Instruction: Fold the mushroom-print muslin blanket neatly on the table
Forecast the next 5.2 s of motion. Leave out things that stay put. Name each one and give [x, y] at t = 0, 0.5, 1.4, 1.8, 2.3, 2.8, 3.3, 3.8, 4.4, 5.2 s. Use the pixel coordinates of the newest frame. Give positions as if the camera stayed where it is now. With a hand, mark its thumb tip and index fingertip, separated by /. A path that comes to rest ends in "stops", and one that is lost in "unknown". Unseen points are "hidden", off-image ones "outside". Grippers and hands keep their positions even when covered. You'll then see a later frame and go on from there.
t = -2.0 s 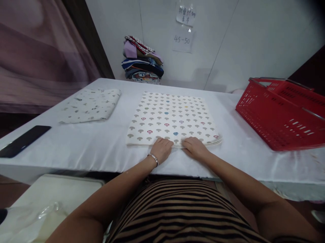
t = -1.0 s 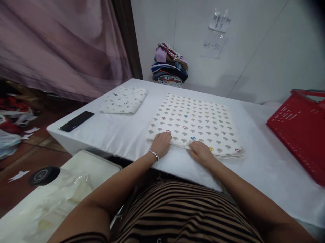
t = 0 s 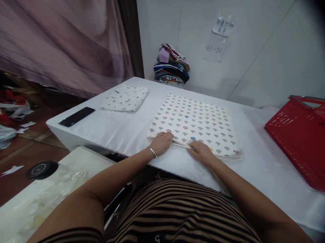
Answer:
left hand: [171, 141]/[170, 144] [168, 146]/[169, 147] [166, 142]/[167, 142] [153, 142]/[154, 143] [158, 140]/[159, 141] [154, 145]/[155, 146] [156, 146]/[157, 145] [160, 144]/[159, 146] stops
right hand: [189, 149]/[189, 149] [185, 150]/[185, 150] [178, 148]/[176, 145] [175, 146]/[172, 142] [176, 144]/[171, 141] [171, 149]/[170, 147] [168, 145]/[167, 147] [168, 146]/[167, 148] stops

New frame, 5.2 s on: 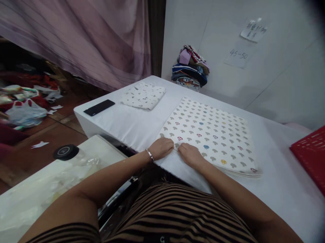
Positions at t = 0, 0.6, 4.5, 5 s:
mushroom-print muslin blanket: [211, 133] [212, 133] [195, 129] [194, 129]
left hand: [174, 149]/[173, 149] [162, 143]/[165, 142] unknown
right hand: [179, 151]/[180, 153] [179, 151]/[178, 150] [244, 121]/[244, 121] [248, 119]/[247, 118]

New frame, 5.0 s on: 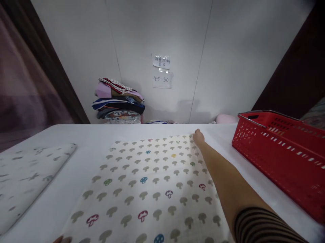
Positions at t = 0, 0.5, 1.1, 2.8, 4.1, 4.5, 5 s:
mushroom-print muslin blanket: [150, 181] [155, 186] [159, 183] [150, 189] [150, 186] [145, 207] [147, 210]
right hand: [196, 136]/[195, 134] [189, 139]/[190, 135] [186, 143]/[188, 141] [202, 180]/[202, 167] [208, 165]/[210, 161] [229, 214]/[232, 196] [232, 214]/[232, 196]

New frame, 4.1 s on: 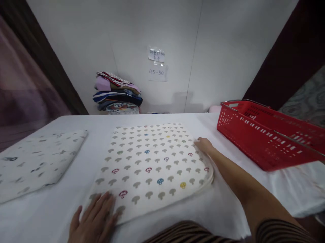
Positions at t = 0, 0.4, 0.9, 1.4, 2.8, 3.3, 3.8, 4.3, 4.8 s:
mushroom-print muslin blanket: [151, 158] [148, 164] [150, 165] stops
right hand: [195, 143]/[197, 141] [205, 169]/[210, 161] [207, 168]/[210, 160] [211, 164]/[209, 160] [213, 175]/[212, 163] [216, 177]/[213, 161] [212, 177]/[211, 161] [214, 176]/[212, 160] [215, 177]/[212, 161]

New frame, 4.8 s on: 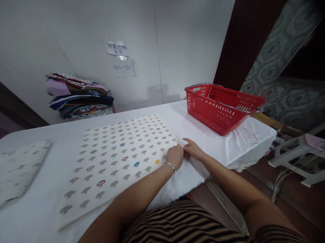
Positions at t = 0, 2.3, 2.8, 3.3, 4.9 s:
mushroom-print muslin blanket: [124, 153] [93, 143] [94, 118] [66, 55] [108, 167]
left hand: [181, 154]/[181, 151] outside unknown
right hand: [183, 149]/[182, 139] [170, 90]/[166, 87] [173, 48]/[168, 61] unknown

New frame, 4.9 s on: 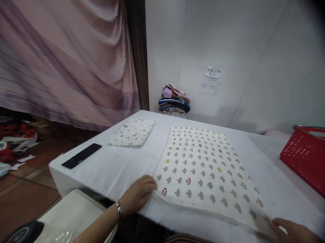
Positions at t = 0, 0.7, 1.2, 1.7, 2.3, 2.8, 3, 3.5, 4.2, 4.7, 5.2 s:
mushroom-print muslin blanket: [203, 164] [201, 156] [202, 157] [202, 156] [201, 156] [200, 156] [195, 155] stops

